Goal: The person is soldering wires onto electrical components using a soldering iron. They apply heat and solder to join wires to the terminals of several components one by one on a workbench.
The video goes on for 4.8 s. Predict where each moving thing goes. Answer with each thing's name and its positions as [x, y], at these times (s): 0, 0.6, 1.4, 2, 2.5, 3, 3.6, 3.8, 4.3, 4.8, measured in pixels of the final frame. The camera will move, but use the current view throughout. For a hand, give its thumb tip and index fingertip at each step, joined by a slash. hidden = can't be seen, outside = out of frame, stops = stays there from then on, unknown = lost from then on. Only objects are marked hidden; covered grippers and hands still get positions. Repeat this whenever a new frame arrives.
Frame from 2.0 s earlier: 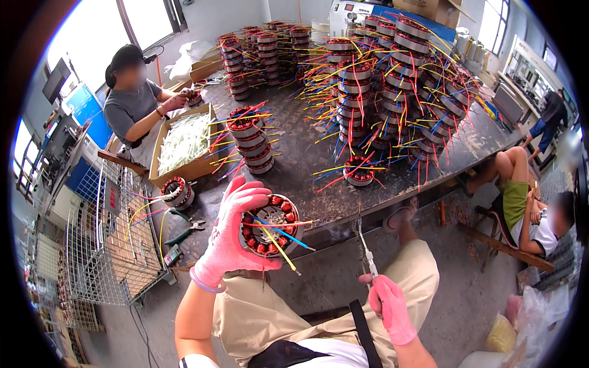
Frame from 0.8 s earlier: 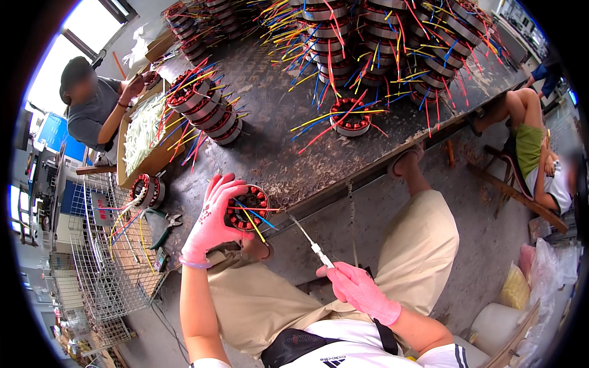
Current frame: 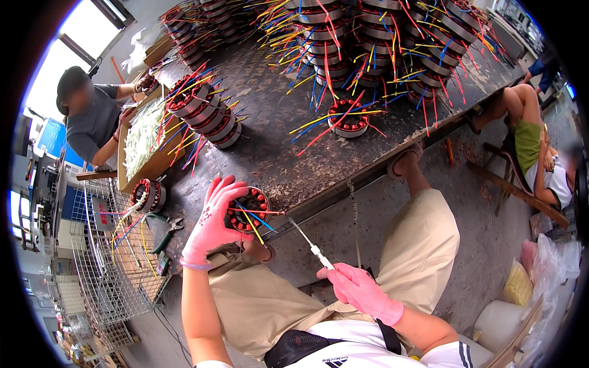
motor stator with red coils and colored wires: [246, 210] [245, 210] [245, 210] [246, 210] [247, 209] [251, 245] [156, 98] [184, 82] stops
slim metal soldering torch: [319, 255] [319, 254] [319, 254] [319, 254] [323, 253] [384, 230] [401, 216] [416, 216] [414, 220] [413, 222]
left hand: [249, 237]/[247, 191] [249, 239]/[246, 191] [248, 237]/[247, 191] [249, 239]/[246, 190] [250, 238]/[247, 192] [265, 283]/[249, 210] [169, 109]/[148, 80] [191, 96]/[167, 72] [195, 99]/[172, 72] [191, 94]/[174, 72]
right hand: [330, 272]/[319, 276] [330, 272]/[319, 276] [330, 275]/[320, 280] [331, 273]/[320, 280] [335, 272]/[322, 277] [395, 253]/[377, 255] [409, 237]/[388, 236] [424, 234]/[405, 240] [421, 239]/[400, 238] [421, 244]/[399, 244]

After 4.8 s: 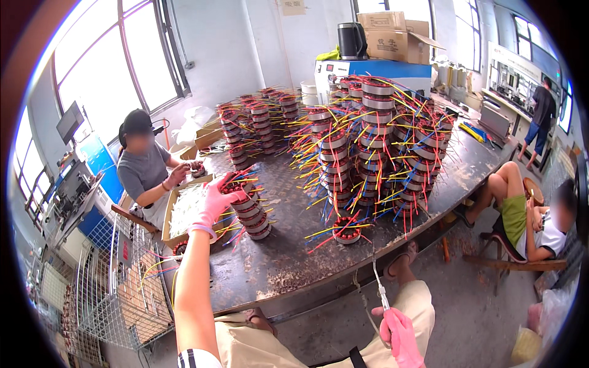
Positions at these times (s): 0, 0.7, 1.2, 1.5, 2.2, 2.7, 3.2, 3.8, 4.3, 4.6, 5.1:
motor stator with red coils and colored wires: [347, 231] [347, 231] [347, 231] [343, 229] [271, 274] [262, 282] stops
slim metal soldering torch: [384, 296] [381, 296] [389, 296] [391, 297] [352, 311] [335, 317] [337, 317] [344, 315] stops
left hand: [242, 195]/[230, 173] [241, 194]/[232, 173] [314, 244]/[308, 218] [355, 247]/[337, 213] [284, 289]/[271, 253] [277, 294]/[269, 260] [278, 296]/[271, 261] [277, 296]/[270, 261] [276, 296]/[270, 261] [277, 296]/[270, 261] [281, 294]/[269, 259]
right hand: [389, 310]/[374, 313] [387, 311]/[373, 314] [395, 312]/[380, 314] [395, 312]/[380, 314] [360, 325]/[348, 330] [343, 324]/[335, 336] [347, 325]/[336, 338] stops

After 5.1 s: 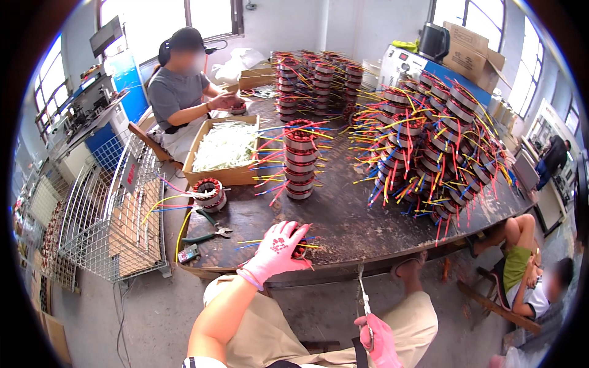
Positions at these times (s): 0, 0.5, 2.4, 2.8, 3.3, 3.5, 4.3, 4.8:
slim metal soldering torch: [366, 304] [363, 306] [359, 304] [355, 304] [357, 306] [357, 305] [354, 305] [352, 306]
right hand: [371, 315]/[355, 324] [366, 316]/[352, 324] [364, 317]/[348, 323] [363, 317]/[345, 323] [364, 317]/[345, 324] [364, 316]/[345, 322] [360, 317]/[343, 323] [359, 319]/[343, 324]

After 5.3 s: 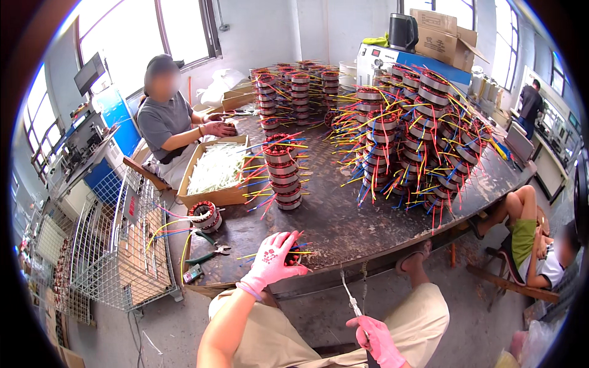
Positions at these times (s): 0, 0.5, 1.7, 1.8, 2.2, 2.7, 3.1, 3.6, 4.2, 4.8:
slim metal soldering torch: [355, 306] [345, 311] [335, 312] stops
left hand: [304, 272]/[294, 231] [289, 274]/[285, 234] stops
right hand: [361, 318]/[348, 325] [352, 323]/[341, 328] [341, 323]/[330, 326] stops

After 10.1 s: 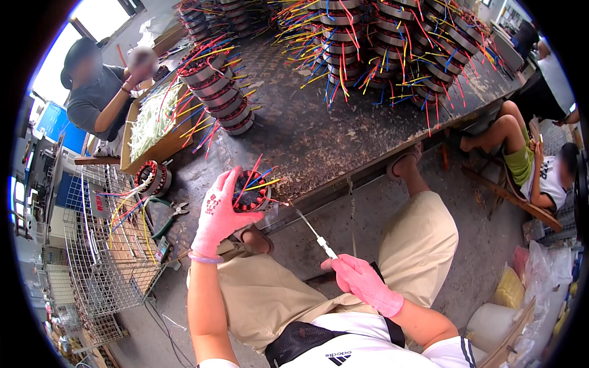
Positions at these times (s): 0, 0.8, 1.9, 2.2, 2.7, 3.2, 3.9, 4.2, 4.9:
slim metal soldering torch: [325, 246] [322, 246] [353, 233] [356, 233] [353, 233] [350, 237] [334, 249] [329, 249] [325, 243]
right hand: [333, 261]/[323, 268] [332, 261]/[320, 269] [362, 249]/[347, 254] [365, 249]/[351, 255] [363, 249]/[349, 256] [361, 252]/[346, 259] [343, 266]/[331, 270] [338, 266]/[327, 271] [335, 261]/[323, 267]

